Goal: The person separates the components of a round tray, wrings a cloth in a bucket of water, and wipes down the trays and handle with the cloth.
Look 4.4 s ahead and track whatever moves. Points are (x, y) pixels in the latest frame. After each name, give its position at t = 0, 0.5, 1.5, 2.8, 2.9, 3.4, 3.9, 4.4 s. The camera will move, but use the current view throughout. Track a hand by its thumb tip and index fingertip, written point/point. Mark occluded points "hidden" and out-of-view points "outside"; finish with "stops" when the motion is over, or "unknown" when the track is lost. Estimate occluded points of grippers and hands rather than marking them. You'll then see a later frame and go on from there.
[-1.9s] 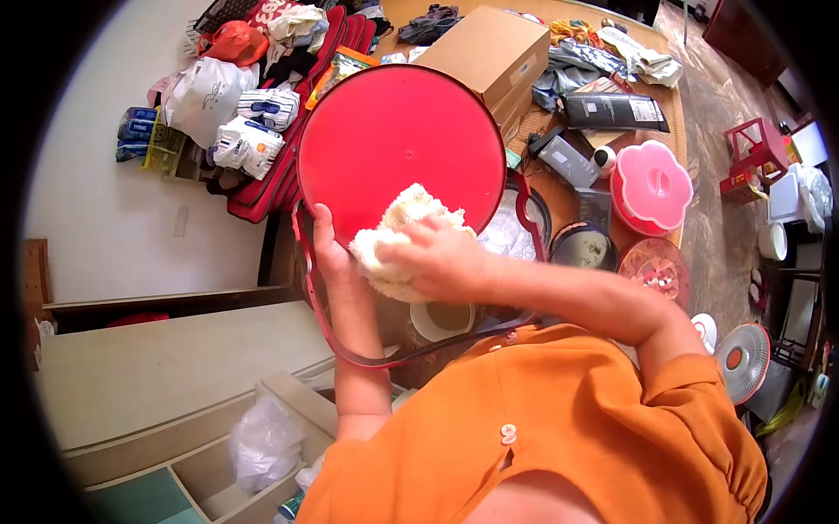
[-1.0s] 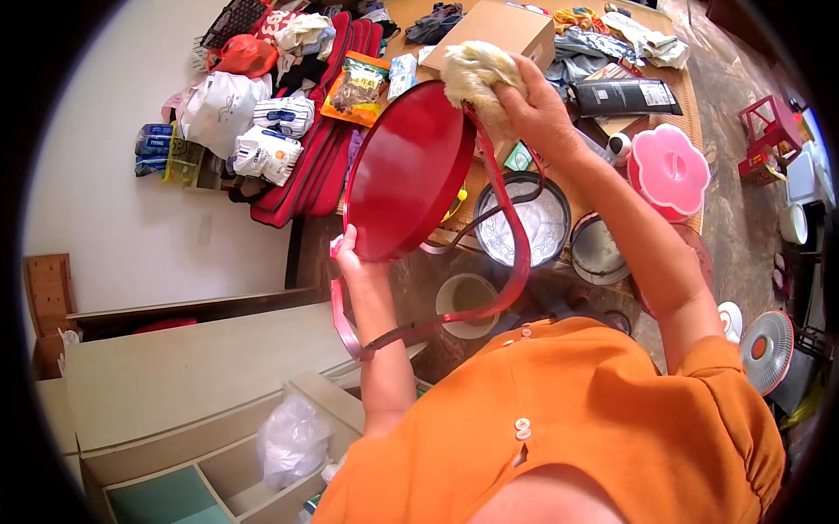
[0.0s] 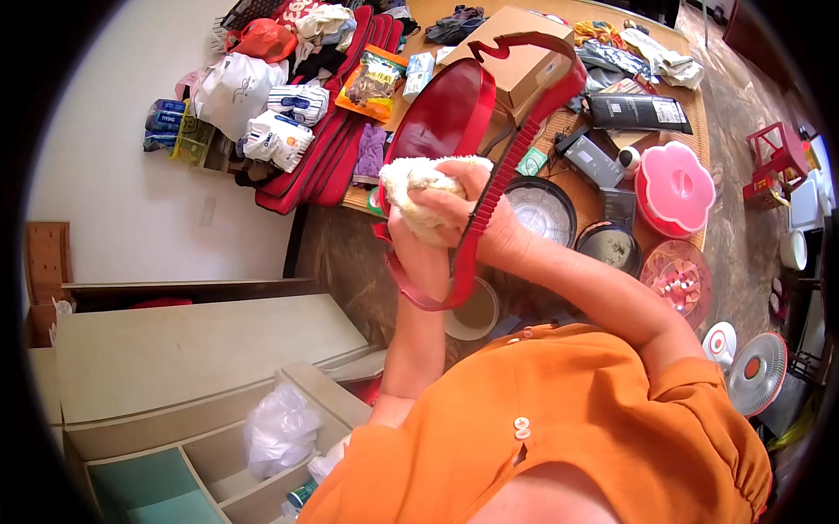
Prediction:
round red tray with handles: (439, 128) (419, 131) (448, 163) (405, 123) (394, 130) (422, 139) (381, 187) (321, 245)
cream cleaning cloth: (422, 190) (482, 122) (539, 70) (406, 181) (432, 177) (418, 196) (505, 174) (421, 319)
left hand: (451, 198)/(440, 183) (429, 187)/(420, 171) (391, 232)/(375, 196) (320, 211)/(378, 152) (312, 214)/(352, 149) (371, 187)/(397, 160) (318, 213)/(327, 188) (318, 296)/(321, 274)
right hand: (432, 222)/(420, 196) (478, 115)/(488, 97) (534, 51)/(520, 54) (432, 223)/(405, 184) (456, 219)/(434, 182) (442, 234)/(417, 183) (517, 186)/(510, 142) (427, 351)/(410, 316)

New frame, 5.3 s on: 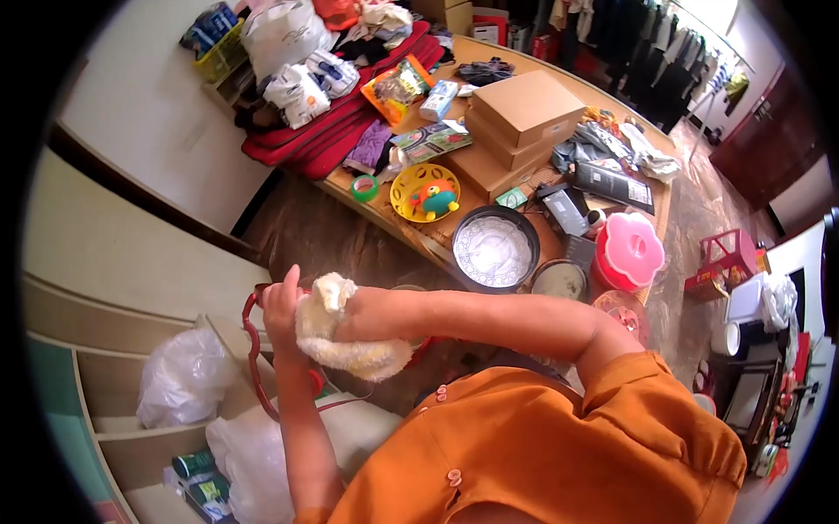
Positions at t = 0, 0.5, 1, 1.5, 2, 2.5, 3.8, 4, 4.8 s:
round red tray with handles: (266, 314) (309, 273) (400, 250) (377, 274) (358, 295) (307, 307) (185, 281) (166, 284) (107, 390)
cream cleaning cloth: (338, 333) (390, 305) (492, 259) (560, 207) (471, 198) (456, 223) (287, 180) (261, 180) (137, 228)
left hand: (301, 292)/(293, 268) (305, 249)/(291, 228) (335, 186)/(333, 173) (298, 213)/(302, 208) (257, 261)/(259, 253) (203, 312)/(203, 306) (90, 371)/(85, 340) (77, 396)/(74, 360) unknown
right hand: (333, 341)/(327, 324) (410, 348)/(395, 273) (495, 289)/(504, 259) (576, 210)/(564, 204) (469, 226)/(471, 204) (468, 216)/(457, 211) (286, 177)/(259, 175) (252, 161)/(232, 166) (129, 226)/(118, 237)

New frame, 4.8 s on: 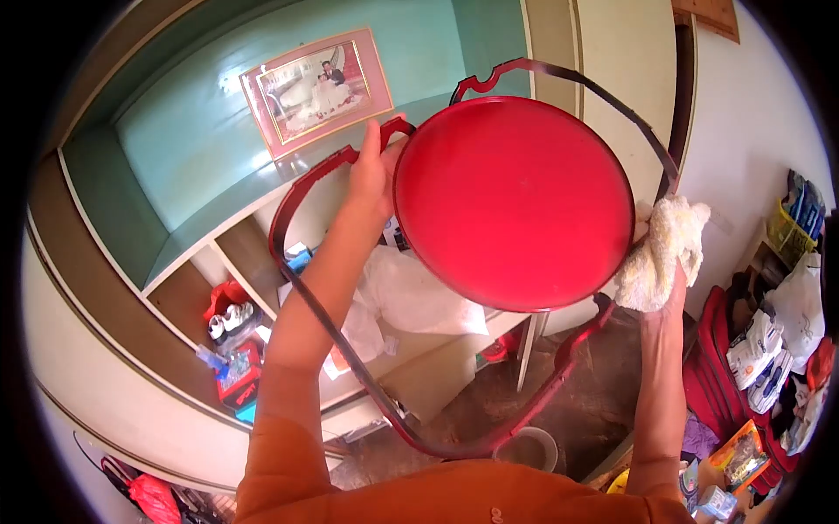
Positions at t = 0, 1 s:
round red tray with handles: (514, 203) (424, 121)
cream cleaning cloth: (662, 252) (509, 115)
left hand: (372, 122)/(414, 125) (372, 70)/(371, 76)
right hand: (664, 241)/(654, 221) (506, 109)/(504, 102)

